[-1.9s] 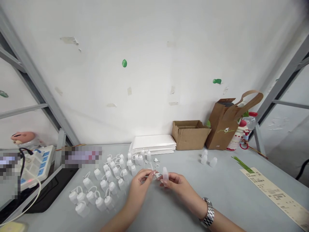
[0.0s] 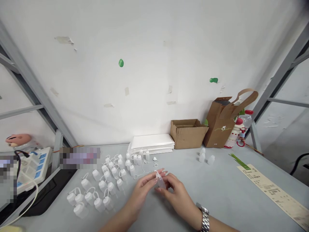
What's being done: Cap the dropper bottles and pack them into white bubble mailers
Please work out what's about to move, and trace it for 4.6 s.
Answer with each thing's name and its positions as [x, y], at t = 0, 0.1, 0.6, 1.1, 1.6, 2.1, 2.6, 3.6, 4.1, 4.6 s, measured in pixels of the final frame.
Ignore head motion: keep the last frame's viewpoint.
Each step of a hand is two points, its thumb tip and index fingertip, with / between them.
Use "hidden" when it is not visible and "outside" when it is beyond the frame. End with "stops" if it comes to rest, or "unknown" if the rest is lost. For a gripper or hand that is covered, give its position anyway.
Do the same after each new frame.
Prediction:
thin white cap tether: [161, 174] [162, 176] [154, 175] [150, 176] [149, 175] [151, 170] stops
left hand: [158, 178]/[163, 170] [158, 179]/[163, 170] [158, 178]/[162, 173] [156, 180]/[162, 176] [156, 182]/[164, 175] [154, 180]/[164, 175] [155, 179]/[159, 179] [159, 178]/[163, 172] [156, 181]/[162, 175] [153, 180]/[162, 175]
right hand: [158, 189]/[158, 187] [158, 189]/[159, 188] [158, 188]/[158, 184] [159, 189]/[158, 185] [156, 191]/[157, 189] [154, 192]/[160, 190] [156, 195]/[159, 191] [155, 189]/[158, 189] stops

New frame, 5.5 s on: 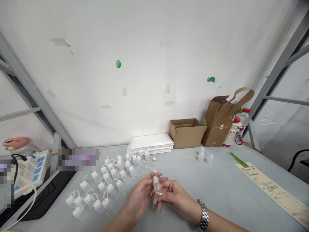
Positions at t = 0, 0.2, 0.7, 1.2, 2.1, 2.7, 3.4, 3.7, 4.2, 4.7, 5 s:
translucent dropper bottle: [157, 186] [159, 180] [159, 183] [159, 182] [151, 177] [153, 174] [156, 176] [156, 176] [156, 177] [155, 179] [156, 180]
thin white cap tether: [153, 169] [155, 165] [153, 168] [152, 167] [146, 164] hidden hidden hidden hidden hidden hidden
white needle-tip cap: [154, 159] [154, 159] [154, 159] [154, 159] [155, 159] [166, 167] [162, 175] stops
left hand: [153, 178]/[160, 174] [154, 174]/[160, 173] [159, 178]/[159, 171] [160, 180]/[159, 172] [152, 173]/[150, 169] [155, 173]/[152, 170] [160, 178]/[152, 177] [159, 179]/[152, 178] [152, 181]/[155, 180] [152, 183]/[157, 183] [154, 184]/[159, 183]
right hand: [157, 193]/[153, 196] [157, 188]/[159, 188] [156, 187]/[155, 189] [155, 188]/[152, 188] [155, 160]/[154, 159] [166, 169]/[168, 170] [161, 177]/[162, 177] [161, 175]/[162, 176] [162, 177]/[161, 178] stops

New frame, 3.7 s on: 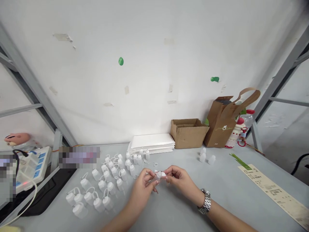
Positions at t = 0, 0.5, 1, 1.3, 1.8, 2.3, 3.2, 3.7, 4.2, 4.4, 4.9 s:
translucent dropper bottle: [157, 176] [156, 177] [156, 179] [157, 180] [157, 182] [156, 183] [157, 183] [160, 180] stops
left hand: [160, 179]/[153, 178] [153, 180]/[156, 180] [153, 183]/[158, 183] [155, 184]/[160, 183] [156, 185]/[160, 184] [157, 186]/[161, 185] [157, 185]/[160, 183] [158, 183]/[155, 166] [158, 181]/[156, 166] stops
right hand: [163, 175]/[163, 176] [163, 177]/[162, 178] [165, 179]/[161, 178] [164, 178]/[163, 178] [164, 177]/[163, 180] [163, 177]/[164, 181] [165, 178]/[163, 181] [166, 169]/[166, 175] [171, 162]/[170, 166] [169, 164]/[171, 169] [167, 166]/[171, 174]

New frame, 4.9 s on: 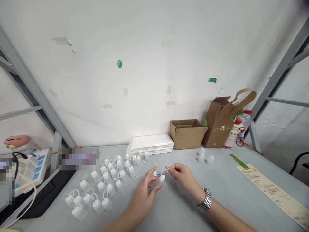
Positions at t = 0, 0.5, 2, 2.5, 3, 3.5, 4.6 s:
left hand: [158, 184]/[157, 169] [158, 185]/[157, 169] [158, 188]/[160, 174] [158, 181]/[156, 168] [157, 180]/[155, 169] [159, 184]/[156, 169] [157, 183]/[150, 170]
right hand: [166, 166]/[170, 175] [166, 167]/[169, 175] [165, 171]/[171, 180] [169, 164]/[166, 170] [168, 172]/[163, 166] [165, 172]/[163, 174] [159, 150]/[158, 148]

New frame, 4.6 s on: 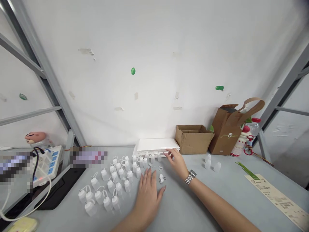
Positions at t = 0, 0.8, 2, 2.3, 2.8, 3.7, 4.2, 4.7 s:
translucent dropper bottle: hidden hidden hidden hidden [166, 157] [158, 157] hidden hidden
white needle-tip cap: hidden hidden hidden hidden [168, 153] [158, 154] hidden hidden
right hand: [166, 153]/[165, 151] [174, 164]/[168, 160] [160, 158]/[158, 153] [159, 160]/[156, 159] [164, 156]/[166, 155] [158, 158]/[159, 157] [157, 161]/[152, 159] [155, 165]/[152, 167]

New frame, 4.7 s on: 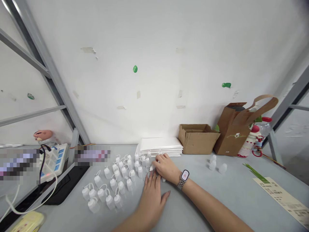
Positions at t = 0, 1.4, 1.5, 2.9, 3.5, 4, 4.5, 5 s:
translucent dropper bottle: [212, 166] hidden hidden [200, 167] [193, 166] [178, 170] [172, 184] [169, 185]
thin white cap tether: hidden hidden hidden hidden [161, 180] [161, 174] [163, 176] [155, 179]
white needle-tip cap: [164, 180] [164, 180] [163, 180] [184, 197] stops
left hand: [168, 191]/[160, 175] [168, 192]/[163, 176] [167, 191]/[163, 176] [156, 187]/[161, 177] [158, 183]/[165, 179] [160, 177]/[164, 175] [164, 177]/[162, 172] [162, 178]/[162, 175]
right hand: [157, 165]/[154, 166] [201, 156]/[203, 155] [207, 157]/[211, 158] [203, 168]/[202, 171] [197, 168]/[195, 168] [177, 170]/[175, 168] [170, 184]/[169, 186] [168, 187]/[167, 187]

